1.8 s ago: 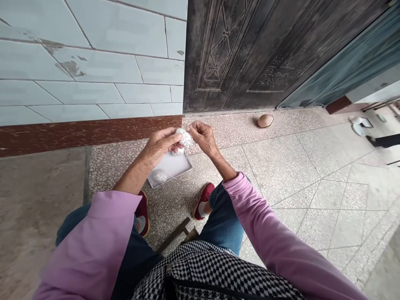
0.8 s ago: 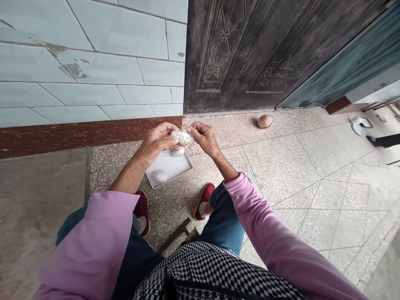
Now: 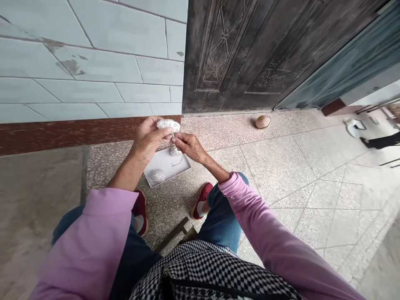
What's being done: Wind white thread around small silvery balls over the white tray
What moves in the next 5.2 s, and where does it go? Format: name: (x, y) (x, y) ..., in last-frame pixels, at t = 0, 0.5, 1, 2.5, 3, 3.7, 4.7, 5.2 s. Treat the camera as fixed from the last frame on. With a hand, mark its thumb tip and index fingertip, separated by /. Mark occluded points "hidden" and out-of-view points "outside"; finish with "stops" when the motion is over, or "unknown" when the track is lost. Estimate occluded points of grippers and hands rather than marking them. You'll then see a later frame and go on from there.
white thread-wrapped ball: (168, 127) (176, 135) (166, 129) (176, 132) (176, 131) (179, 137) (174, 146) (169, 129)
left hand: (172, 131)/(160, 124) (179, 138)/(173, 131) (172, 134)/(162, 125) (180, 136)/(177, 131) (181, 136)/(175, 128) (184, 142)/(182, 134) (177, 152)/(176, 144) (173, 129)/(170, 125)
right hand: (158, 136)/(174, 146) (175, 120)/(186, 135) (156, 140)/(172, 149) (177, 119)/(187, 131) (173, 129)/(182, 141) (170, 142)/(182, 148) (176, 136)/(187, 143) (175, 128)/(179, 139)

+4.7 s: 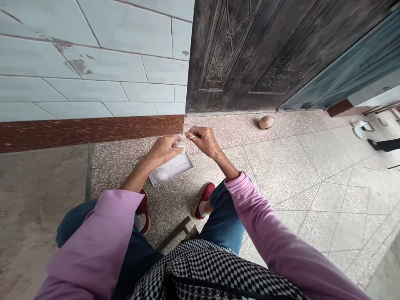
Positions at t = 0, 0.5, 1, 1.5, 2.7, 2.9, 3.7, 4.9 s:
white thread-wrapped ball: (179, 145) (175, 128) (173, 126) (175, 131) (182, 140) (184, 141) (168, 127) (188, 144)
left hand: (182, 151)/(181, 143) (179, 128)/(176, 124) (176, 127)/(167, 123) (178, 131)/(173, 128) (187, 145)/(183, 143) (187, 148)/(185, 143) (175, 131)/(164, 124) (190, 151)/(189, 145)
right hand: (181, 135)/(192, 142) (181, 127)/(184, 137) (164, 136)/(179, 147) (178, 143)/(178, 149) (186, 129)/(186, 133) (181, 126)/(186, 134) (169, 143)/(179, 149) (183, 118)/(193, 129)

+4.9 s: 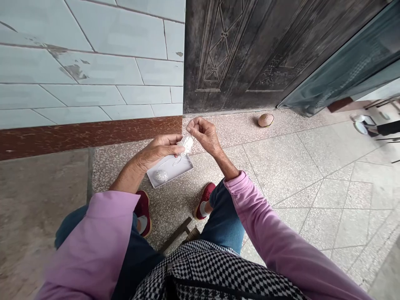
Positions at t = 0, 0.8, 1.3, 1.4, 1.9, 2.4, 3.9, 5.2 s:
white thread-wrapped ball: (186, 145) (168, 125) (168, 128) (172, 130) (183, 137) (184, 137) (179, 135) (125, 100)
left hand: (187, 152)/(187, 146) (173, 132)/(167, 123) (175, 133)/(168, 125) (179, 137)/(173, 129) (189, 136)/(185, 140) (185, 142)/(184, 138) (186, 139)/(180, 132) (129, 99)/(118, 102)
right hand: (179, 120)/(190, 129) (168, 128)/(181, 139) (163, 144)/(177, 150) (167, 138)/(181, 144) (178, 123)/(193, 133) (182, 114)/(196, 126) (166, 122)/(186, 133) (168, 129)/(180, 139)

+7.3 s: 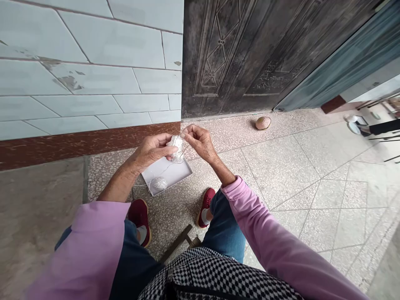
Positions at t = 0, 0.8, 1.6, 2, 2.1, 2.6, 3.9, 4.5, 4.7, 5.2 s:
white thread-wrapped ball: (176, 146) (170, 135) (168, 132) (175, 145) (175, 146) (183, 144) (179, 141) (179, 142) (180, 147) (170, 132)
left hand: (179, 151)/(176, 145) (176, 142)/(168, 131) (177, 139)/(165, 129) (181, 146)/(174, 144) (182, 148)/(175, 147) (186, 150)/(185, 145) (182, 141)/(181, 140) (182, 147)/(179, 142) (183, 149)/(181, 143) (176, 138)/(167, 127)
right hand: (171, 130)/(185, 137) (162, 130)/(178, 146) (158, 144)/(176, 151) (169, 129)/(187, 139) (169, 129)/(188, 139) (174, 125)/(192, 137) (175, 126)/(190, 137) (175, 124)/(191, 135) (172, 124)/(186, 136) (164, 132)/(179, 143)

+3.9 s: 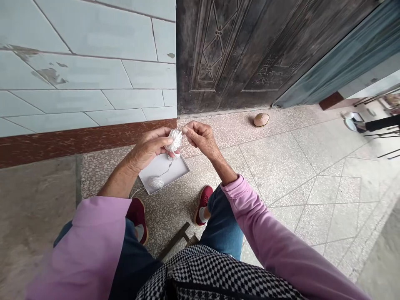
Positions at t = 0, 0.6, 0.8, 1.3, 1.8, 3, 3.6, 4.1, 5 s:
white thread-wrapped ball: (174, 140) (174, 140) (175, 146) (164, 131) (163, 134) (167, 144) (172, 144) (145, 127) (143, 124)
left hand: (177, 140)/(176, 139) (177, 146)/(174, 141) (178, 149)/(176, 142) (170, 137)/(161, 125) (172, 142)/(164, 130) (169, 134)/(172, 133) (178, 146)/(174, 143) (150, 126)/(146, 123) (151, 122)/(137, 121)
right hand: (169, 124)/(186, 135) (169, 122)/(186, 133) (166, 122)/(182, 134) (158, 130)/(174, 142) (156, 134)/(172, 146) (168, 132)/(169, 135) (157, 132)/(171, 137) (174, 145)/(176, 145) (145, 132)/(148, 124)

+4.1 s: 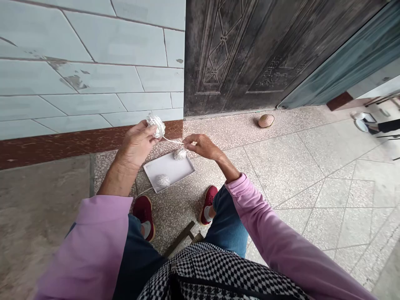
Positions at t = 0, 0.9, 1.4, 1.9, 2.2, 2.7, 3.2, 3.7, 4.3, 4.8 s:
white thread-wrapped ball: (156, 127) (154, 124) (155, 124) (159, 124) (149, 123) (162, 130) (172, 137) (176, 131) (177, 131) (171, 133)
left hand: (160, 126)/(156, 123) (161, 122)/(148, 122) (157, 119)/(153, 120) (162, 120)/(163, 124) (153, 119)/(150, 122) (168, 126)/(160, 123) (174, 146)/(172, 125) (179, 133)/(175, 129) (184, 136)/(179, 130) (177, 134)/(177, 131)
right hand: (181, 144)/(183, 144) (155, 132)/(157, 125) (164, 130)/(162, 129) (139, 139)/(153, 140) (159, 128)/(166, 140) (156, 128)/(165, 126) (166, 133)/(170, 132) (166, 125)/(175, 129) (165, 126)/(174, 130) (175, 129)/(172, 124)

